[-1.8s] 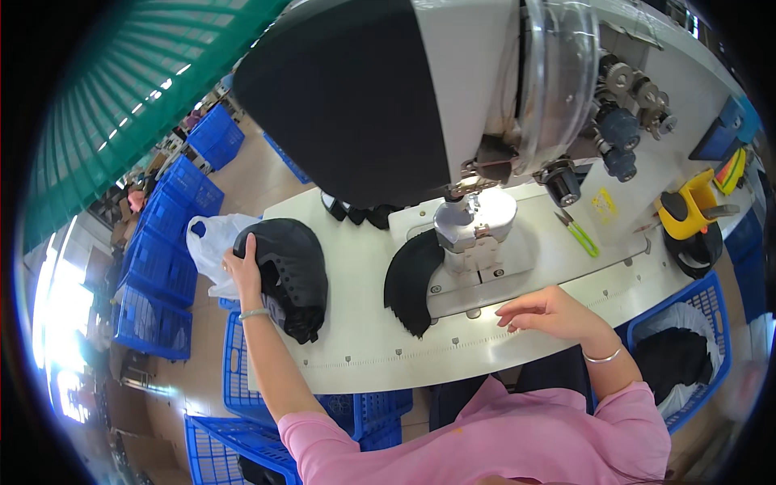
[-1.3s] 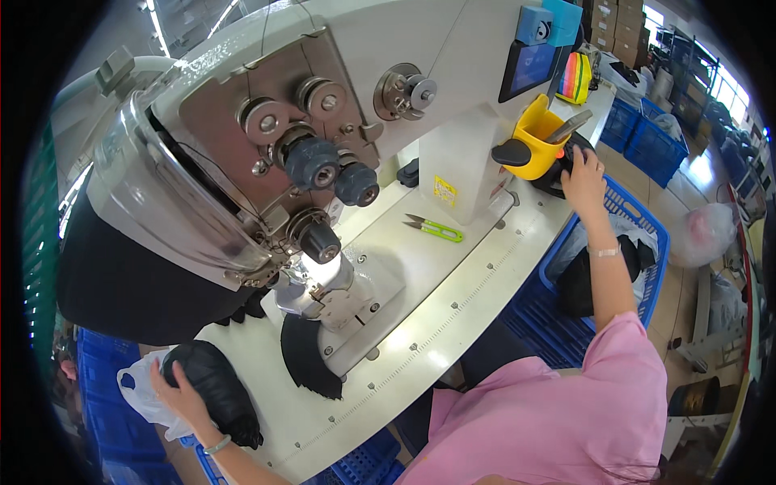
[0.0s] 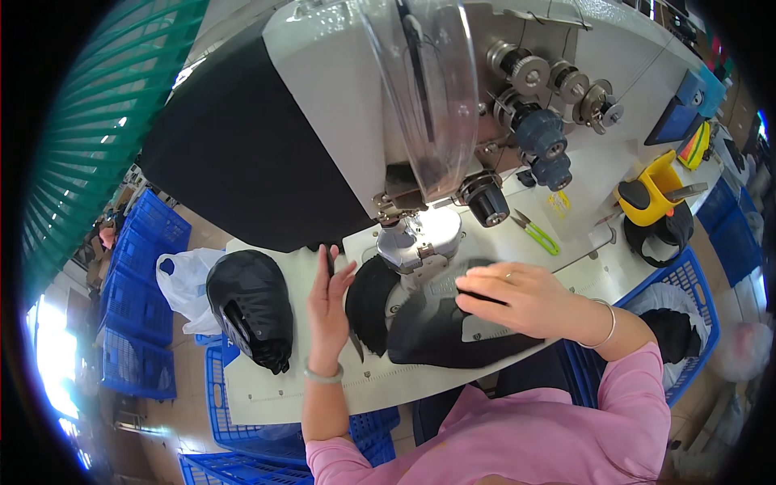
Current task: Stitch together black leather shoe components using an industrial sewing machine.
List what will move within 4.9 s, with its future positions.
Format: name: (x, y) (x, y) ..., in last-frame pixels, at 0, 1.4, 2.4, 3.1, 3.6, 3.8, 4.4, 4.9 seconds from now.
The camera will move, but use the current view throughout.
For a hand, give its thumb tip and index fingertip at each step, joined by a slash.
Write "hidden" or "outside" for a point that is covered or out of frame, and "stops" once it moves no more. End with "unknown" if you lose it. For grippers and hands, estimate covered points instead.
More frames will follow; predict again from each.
black leather shoe upper: (455, 325) (439, 243) (443, 251) (440, 234) (451, 262) (445, 268) (446, 267) (455, 264)
curved black leather strip: (332, 269) (398, 256) (391, 288) (398, 285) (395, 302) (396, 303) (404, 302) (417, 303)
left hand: (342, 277)/(324, 246) (413, 278)/(417, 249) (403, 282)/(415, 260) (405, 275)/(413, 249) (402, 272)/(410, 253) (404, 271)/(411, 254) (413, 270)/(414, 244) (381, 290)/(410, 256)
right hand: (487, 308)/(468, 299) (491, 265)/(459, 254) (488, 264)/(451, 254) (469, 266)/(443, 240) (447, 273)/(439, 234) (446, 274)/(436, 233) (450, 265)/(438, 229) (455, 251)/(463, 241)

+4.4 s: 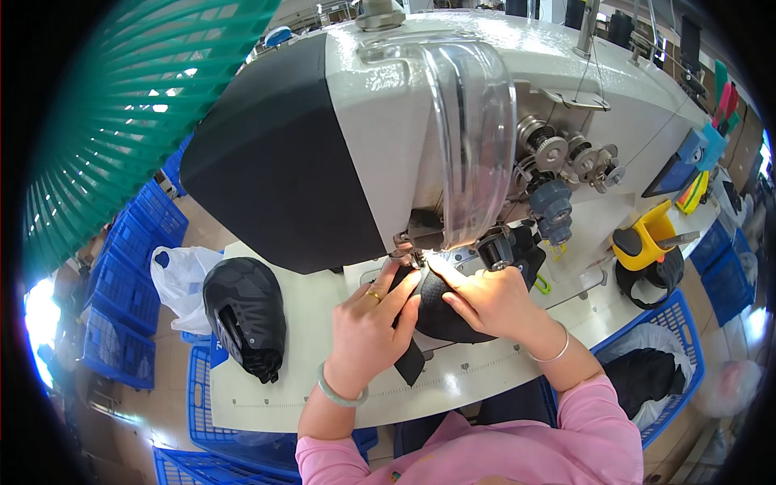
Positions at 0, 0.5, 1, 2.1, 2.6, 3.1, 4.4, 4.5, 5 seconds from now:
black leather shoe upper: (455, 306) (460, 297) (460, 283) (460, 283) (460, 284) (463, 277) (466, 272) (468, 273) (460, 278)
curved black leather strip: (403, 330) (414, 330) (437, 327) (450, 322) (454, 310) (436, 277) (446, 288) (446, 301) (443, 304)
left hand: (413, 300)/(416, 276) (379, 316)/(411, 286) (393, 312)/(416, 285) (404, 310)/(417, 289) (407, 305)/(420, 280) (402, 296)/(407, 275) (407, 301)/(413, 277) (407, 303)/(417, 281) (405, 307)/(419, 281)
right hand: (447, 298)/(439, 263) (453, 285)/(461, 276) (455, 283)/(462, 264) (453, 312)/(448, 297) (450, 304)/(445, 290) (456, 293)/(435, 289) (452, 305)/(434, 285) (453, 303)/(436, 282) (448, 310)/(434, 287)

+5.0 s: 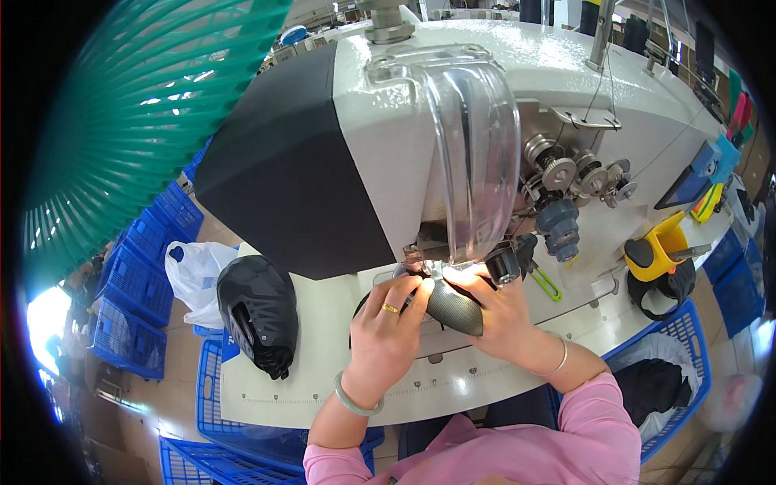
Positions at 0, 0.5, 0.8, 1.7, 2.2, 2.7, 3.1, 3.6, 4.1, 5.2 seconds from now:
curved black leather strip: (452, 308) (434, 272) (447, 311) (449, 307) (442, 273) (445, 314) (449, 309) (447, 303) stops
left hand: (415, 310)/(429, 286) (419, 291)/(422, 278) (418, 308)/(428, 290) (416, 306)/(427, 290) (424, 284)/(423, 276) (413, 312)/(428, 292) (419, 309)/(431, 290) (413, 304)/(429, 283) (413, 308)/(423, 290) (417, 302)/(427, 288)
right hand: (457, 314)/(444, 291) (446, 314)/(433, 289) (459, 326)/(444, 300) (457, 318)/(442, 296) (434, 319)/(431, 293) (467, 328)/(450, 304) (467, 322)/(453, 305) (465, 318)/(451, 297) (458, 322)/(446, 297) (463, 318)/(449, 301)

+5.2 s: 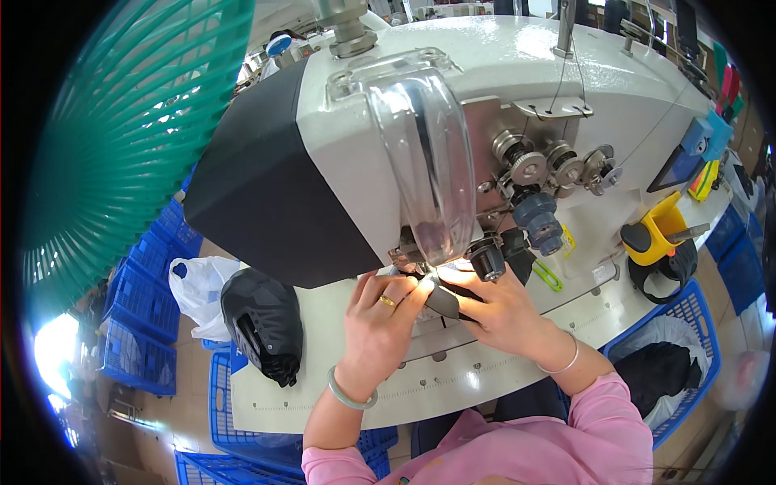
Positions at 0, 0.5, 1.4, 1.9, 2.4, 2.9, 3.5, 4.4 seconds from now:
black leather shoe upper: (467, 286) (457, 269) (465, 281) (475, 276) (480, 272) (487, 270) (482, 282) (482, 276)
curved black leather strip: (441, 301) (422, 279) (436, 298) (436, 292) (435, 292) (435, 289) (426, 285) (426, 286)
left hand: (415, 303)/(425, 289) (405, 296)/(409, 274) (410, 306)/(424, 286) (417, 307)/(428, 290) (412, 308)/(424, 289) stops
right hand: (464, 315)/(447, 299) (442, 320)/(436, 299) (463, 315)/(446, 292) (467, 313)/(449, 290) (451, 316)/(443, 290) (454, 318)/(443, 296) (463, 296)/(448, 260) (449, 299)/(443, 263)

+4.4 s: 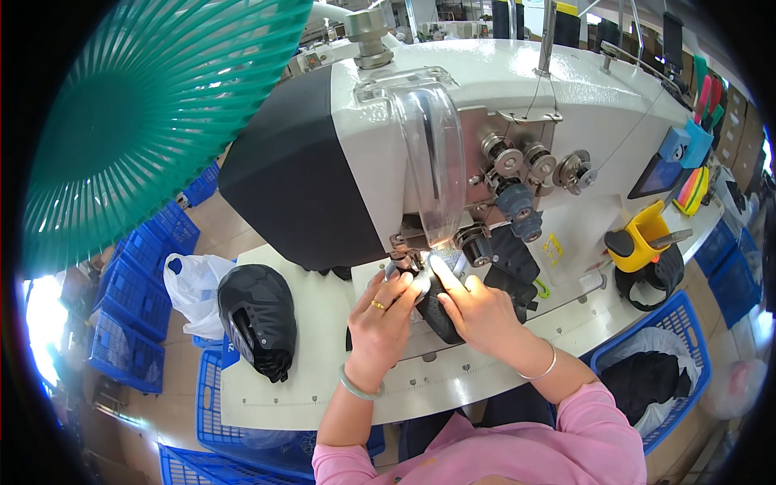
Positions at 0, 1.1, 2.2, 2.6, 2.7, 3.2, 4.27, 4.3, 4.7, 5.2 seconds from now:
black leather shoe upper: (473, 279) (474, 279) (467, 288) (449, 275) (454, 272) (451, 266) (425, 262) (425, 262) (426, 264) (263, 281)
curved black leather strip: (420, 286) (417, 277) (414, 278) (399, 279) (401, 277) (403, 278) hidden hidden hidden hidden
left hand: (410, 299)/(416, 285) (404, 292)/(410, 282) (413, 286)/(410, 280) (416, 301)/(412, 279) (414, 304)/(413, 280) (419, 309)/(417, 281) (379, 262)/(380, 261) (379, 261)/(379, 261) (381, 254)/(384, 243) (246, 252)/(242, 239)
right hand: (440, 301)/(436, 266) (437, 300)/(436, 260) (436, 266)/(441, 259) (444, 273)/(445, 259) (447, 294)/(443, 268) (456, 292)/(440, 271) (453, 274)/(444, 263) (453, 273)/(445, 264) (457, 259)/(456, 251) (441, 299)/(428, 277)

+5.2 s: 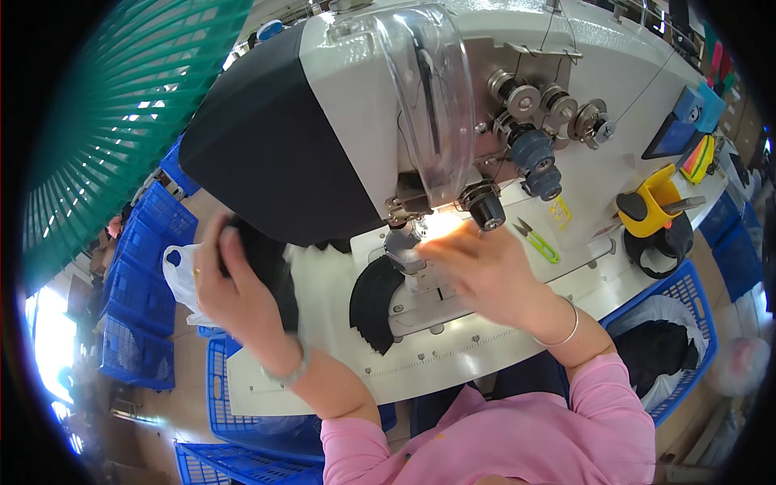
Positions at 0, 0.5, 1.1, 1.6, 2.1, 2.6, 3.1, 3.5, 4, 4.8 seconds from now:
black leather shoe upper: (257, 261) (441, 329) (447, 341) (450, 344) (452, 346) (432, 348) (375, 342) (271, 294) (281, 295) (268, 295)
curved black leather strip: hidden (425, 288) (428, 294) (438, 298) (434, 298) (407, 306) (338, 301) (252, 252) (280, 255) (263, 252)
black leather shoe upper: (658, 247) (658, 247) (658, 247) (658, 247) (658, 247) (658, 247) (658, 247) (658, 247) (660, 241) (503, 353)
curved black leather strip: (371, 303) (371, 303) (371, 303) (371, 303) (371, 303) (371, 303) (371, 303) (371, 303) (371, 303) (387, 292)
left hand: (236, 232)/(231, 219) (405, 291)/(405, 309) (421, 303)/(434, 305) (428, 306)/(441, 313) (424, 304)/(435, 309) (395, 317)/(409, 312) (339, 329)/(324, 307) (230, 270)/(213, 269) (262, 262)/(242, 240) (404, 291)/(397, 262)
right hand: (449, 267)/(433, 243) (436, 295)/(424, 302) (443, 283)/(454, 308) (448, 291)/(459, 314) (443, 289)/(450, 313) (418, 301)/(422, 317) (417, 313)/(398, 290) (488, 332)/(475, 323) (675, 239)/(683, 225) (514, 334)/(490, 328)

